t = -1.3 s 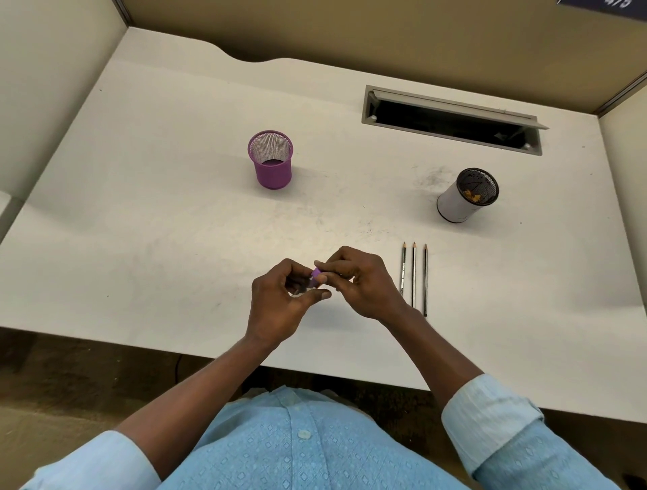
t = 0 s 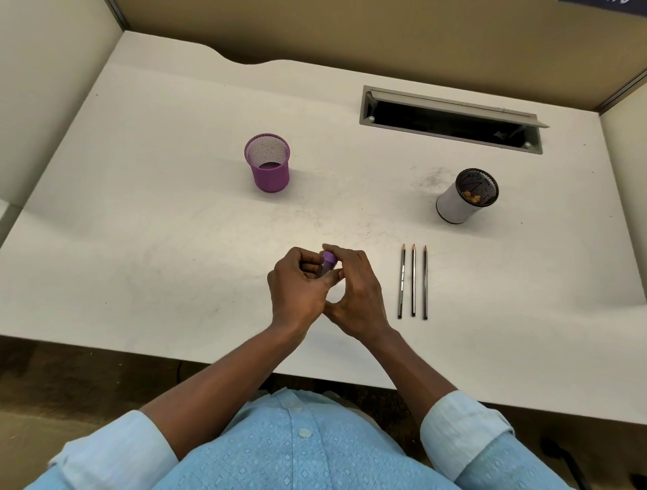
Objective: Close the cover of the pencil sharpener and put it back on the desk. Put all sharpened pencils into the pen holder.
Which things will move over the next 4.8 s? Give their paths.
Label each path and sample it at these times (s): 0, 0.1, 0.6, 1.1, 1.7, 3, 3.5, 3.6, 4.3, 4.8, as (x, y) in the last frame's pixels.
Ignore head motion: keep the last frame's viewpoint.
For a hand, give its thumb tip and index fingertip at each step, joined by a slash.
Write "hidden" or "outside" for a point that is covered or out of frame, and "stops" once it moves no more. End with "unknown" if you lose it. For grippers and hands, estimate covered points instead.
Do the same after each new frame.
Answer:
clear pencil sharpener with purple cap: (327, 264) (326, 263) (332, 262) (353, 231) (353, 183) stops
left hand: (343, 269)/(323, 263) (339, 269)/(319, 261) (329, 269)/(320, 260) (323, 281)/(292, 251) (302, 281)/(283, 247) (301, 280)/(284, 246) (349, 261)/(332, 254) (364, 260)/(354, 259) (405, 277)/(406, 280) (400, 280)/(400, 276)
right hand: (312, 292)/(331, 249) (313, 295)/(328, 246) (330, 263)/(336, 253) (355, 231)/(360, 209) (349, 190)/(348, 184) (367, 190)/(364, 160) (428, 238)/(436, 228) (430, 253)/(438, 246) (411, 284)/(407, 274) (407, 284)/(402, 277)

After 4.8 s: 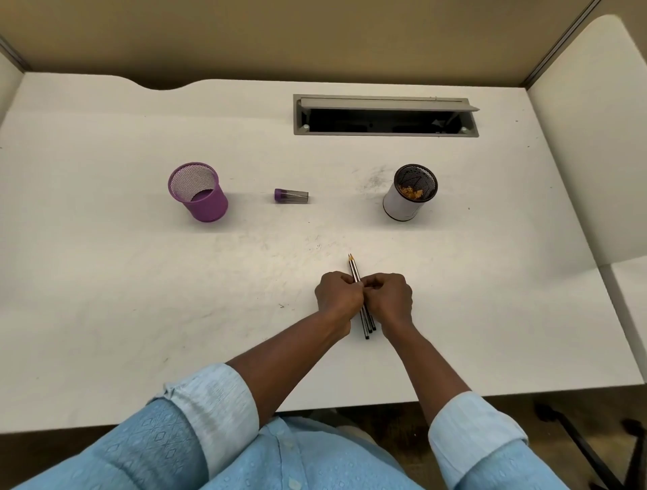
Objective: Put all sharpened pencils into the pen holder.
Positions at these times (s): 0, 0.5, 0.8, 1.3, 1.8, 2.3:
bunch of three sharpened pencils: (362, 296) (319, 255) (247, 185) (166, 143) (182, 174) (184, 173)
left hand: (356, 289)/(356, 285) (319, 245)/(309, 236) (248, 178)/(240, 171) (168, 139)/(158, 133) (182, 173)/(175, 172) (177, 177)/(176, 175)
right hand: (363, 293)/(358, 286) (325, 262)/(322, 251) (257, 193)/(257, 183) (183, 153)/(179, 141) (199, 178)/(191, 173) (203, 175)/(196, 175)

